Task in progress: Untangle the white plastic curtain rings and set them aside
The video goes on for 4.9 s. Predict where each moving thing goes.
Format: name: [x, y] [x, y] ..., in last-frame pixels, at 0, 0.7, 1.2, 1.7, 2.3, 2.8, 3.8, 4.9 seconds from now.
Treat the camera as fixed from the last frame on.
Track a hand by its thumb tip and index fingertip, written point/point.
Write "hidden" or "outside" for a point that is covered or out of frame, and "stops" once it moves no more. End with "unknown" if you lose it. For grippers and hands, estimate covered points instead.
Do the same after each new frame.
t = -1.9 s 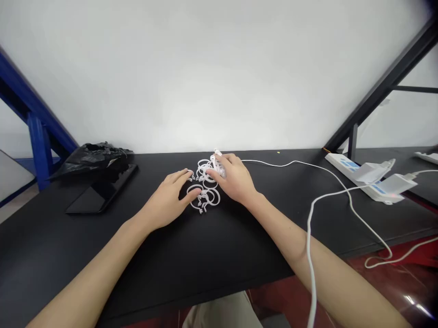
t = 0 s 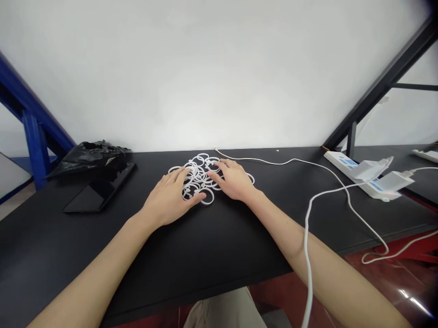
white plastic curtain ring: hidden [192, 190] [192, 190] [192, 190] [192, 179] [192, 181] [192, 182] [154, 175]
left hand: [203, 192]/[189, 169] [180, 173]/[169, 164] [172, 177]/[164, 169] [172, 178]/[163, 171] [196, 183]/[193, 165] [196, 186]/[195, 172] [198, 188]/[195, 173] [188, 192]/[180, 186]
right hand: [208, 171]/[214, 162] [208, 173]/[212, 166] [198, 181]/[200, 172] [196, 199]/[197, 195] [204, 176]/[193, 173] [201, 179]/[192, 175] [203, 178]/[197, 177] [200, 190]/[201, 187]

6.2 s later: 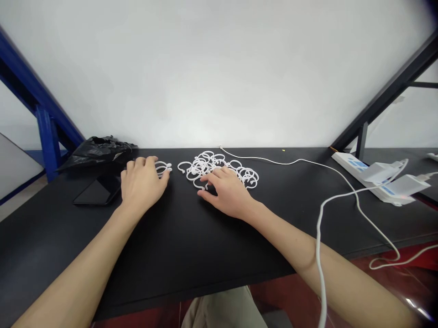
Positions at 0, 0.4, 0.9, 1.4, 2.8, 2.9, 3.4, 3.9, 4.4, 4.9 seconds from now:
white plastic curtain ring: [201, 183] [202, 183] [195, 181] [195, 182] [155, 174] [155, 174] [155, 174] hidden hidden hidden
white plastic curtain ring: [185, 167] [185, 167] [185, 167] [185, 167] [198, 172] [199, 177] [200, 179] [191, 170] hidden hidden
left hand: [169, 168]/[161, 160] [190, 177]/[190, 164] [201, 187]/[201, 172] [202, 187]/[201, 176] [197, 179]/[195, 180] [200, 181]/[197, 184] [202, 185]/[199, 187] [192, 174]/[190, 178] [187, 177]/[187, 172] [186, 169]/[189, 172]
right hand: [200, 191]/[202, 183] [212, 184]/[206, 183] [205, 181]/[199, 178] [207, 178]/[201, 178] [206, 178]/[201, 169] [207, 177]/[200, 174] [208, 177]/[204, 175] [207, 179]/[205, 168] [206, 185]/[205, 182] [208, 178]/[206, 168]

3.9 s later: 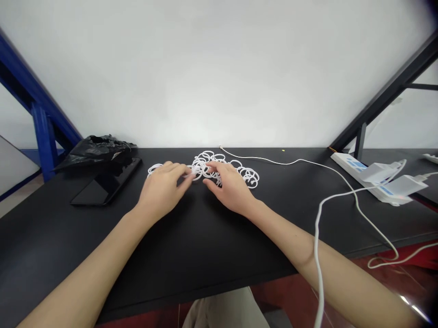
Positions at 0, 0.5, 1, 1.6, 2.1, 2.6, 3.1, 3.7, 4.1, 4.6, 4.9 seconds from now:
white plastic curtain ring: hidden [194, 174] [196, 169] [204, 175] [201, 178] [199, 171] hidden hidden hidden hidden hidden
white plastic curtain ring: hidden hidden hidden hidden hidden hidden hidden [201, 176] [205, 197] stops
white plastic curtain ring: hidden hidden hidden hidden hidden hidden hidden hidden [195, 171] [204, 173] [204, 174]
left hand: [193, 174]/[190, 178] [187, 177]/[187, 171] [186, 169]/[189, 172] [195, 179]/[202, 183] [200, 184]/[201, 188] [194, 177]/[194, 180] [184, 176]/[182, 170] [195, 181]/[195, 179] [197, 177]/[197, 178] [203, 184]/[205, 184] [201, 184]/[206, 183]
right hand: [208, 179]/[205, 168] [206, 185]/[205, 182] [208, 178]/[206, 168] [213, 170]/[204, 167] [206, 175]/[203, 174] [206, 174]/[206, 166] [203, 182]/[200, 179] [201, 180]/[197, 175] [201, 180]/[194, 180] [204, 174]/[203, 166] [210, 171]/[206, 166]

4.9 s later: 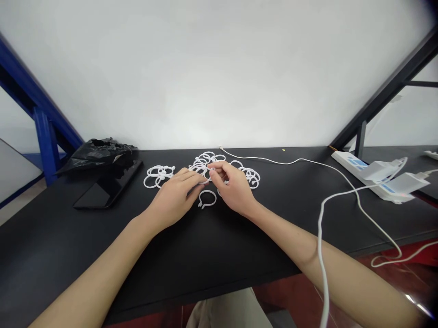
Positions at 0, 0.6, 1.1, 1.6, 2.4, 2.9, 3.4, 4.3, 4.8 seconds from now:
white plastic curtain ring: [207, 199] [207, 199] [207, 199] [207, 200] [207, 179] [208, 184] [169, 169] hidden hidden
white plastic curtain ring: [206, 176] [207, 177] [186, 167] [162, 172] hidden hidden hidden hidden hidden
left hand: [203, 185]/[208, 185] [205, 185]/[209, 186] [189, 173]/[189, 174] [157, 172]/[157, 172] [202, 186]/[203, 187] [201, 190]/[203, 196] [173, 174]/[172, 175] [191, 182]/[190, 184] [191, 178]/[193, 180]
right hand: [211, 172]/[207, 168] [212, 169]/[208, 174] [203, 182]/[203, 170] [201, 204]/[198, 203] [210, 172]/[208, 174] [207, 176]/[209, 182] [206, 186]/[207, 180] [199, 194]/[199, 184] [197, 202]/[190, 189]

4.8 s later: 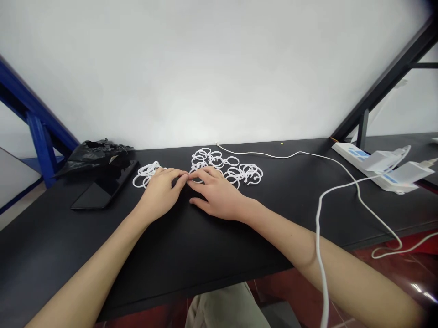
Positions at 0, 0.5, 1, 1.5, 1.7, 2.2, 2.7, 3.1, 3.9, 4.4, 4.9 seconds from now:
white plastic curtain ring: [196, 176] [196, 177] [195, 177] [197, 176] [197, 178] [198, 177] [198, 178] [185, 169] [169, 166] stops
white plastic curtain ring: hidden hidden hidden hidden hidden [219, 193] [219, 193] [219, 193] [195, 174] [197, 179] [198, 181]
left hand: [186, 175]/[189, 178] [187, 180]/[188, 181] [192, 173]/[192, 178] [190, 184]/[194, 190] [191, 184]/[197, 191] [199, 187]/[200, 193] [200, 186]/[199, 193] [189, 176]/[189, 177] [194, 174]/[195, 178] [199, 187]/[198, 194] [200, 188]/[199, 193]
right hand: [192, 199]/[185, 186] [202, 183]/[199, 179] [199, 183]/[196, 184] [201, 176]/[195, 167] [199, 172]/[194, 173] [202, 172]/[195, 177] [203, 170]/[197, 176] [204, 169]/[202, 161] [197, 182]/[196, 185] [197, 176]/[196, 180] [201, 176]/[196, 180]

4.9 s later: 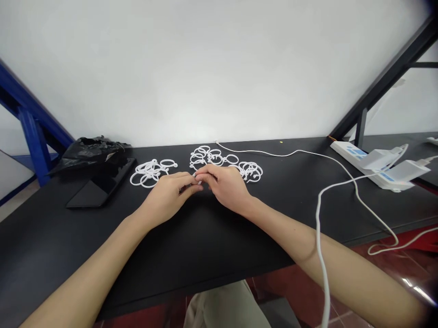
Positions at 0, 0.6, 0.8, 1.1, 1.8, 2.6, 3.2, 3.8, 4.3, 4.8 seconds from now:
white plastic curtain ring: [198, 179] [160, 168] hidden hidden hidden hidden hidden hidden hidden hidden
white plastic curtain ring: hidden [201, 170] [200, 174] [201, 168] [199, 175] [159, 159] hidden hidden hidden hidden
white plastic curtain ring: hidden hidden hidden hidden hidden hidden [212, 170] [190, 172] [196, 179] [192, 174]
left hand: [200, 186]/[199, 191] [168, 167]/[165, 171] [165, 170]/[163, 168] [189, 176]/[190, 173] [196, 185]/[198, 188] [167, 166]/[167, 169] [184, 174]/[185, 175] [194, 181]/[191, 163] [197, 188]/[200, 172] [195, 180]/[193, 165]
right hand: [201, 174]/[196, 178] [199, 182]/[196, 177] [205, 180]/[199, 180] [204, 177]/[196, 159] [199, 171]/[197, 167] [215, 165]/[218, 157] [214, 173]/[216, 174] [195, 178]/[196, 183] [197, 178]/[194, 180] [199, 173]/[198, 166]

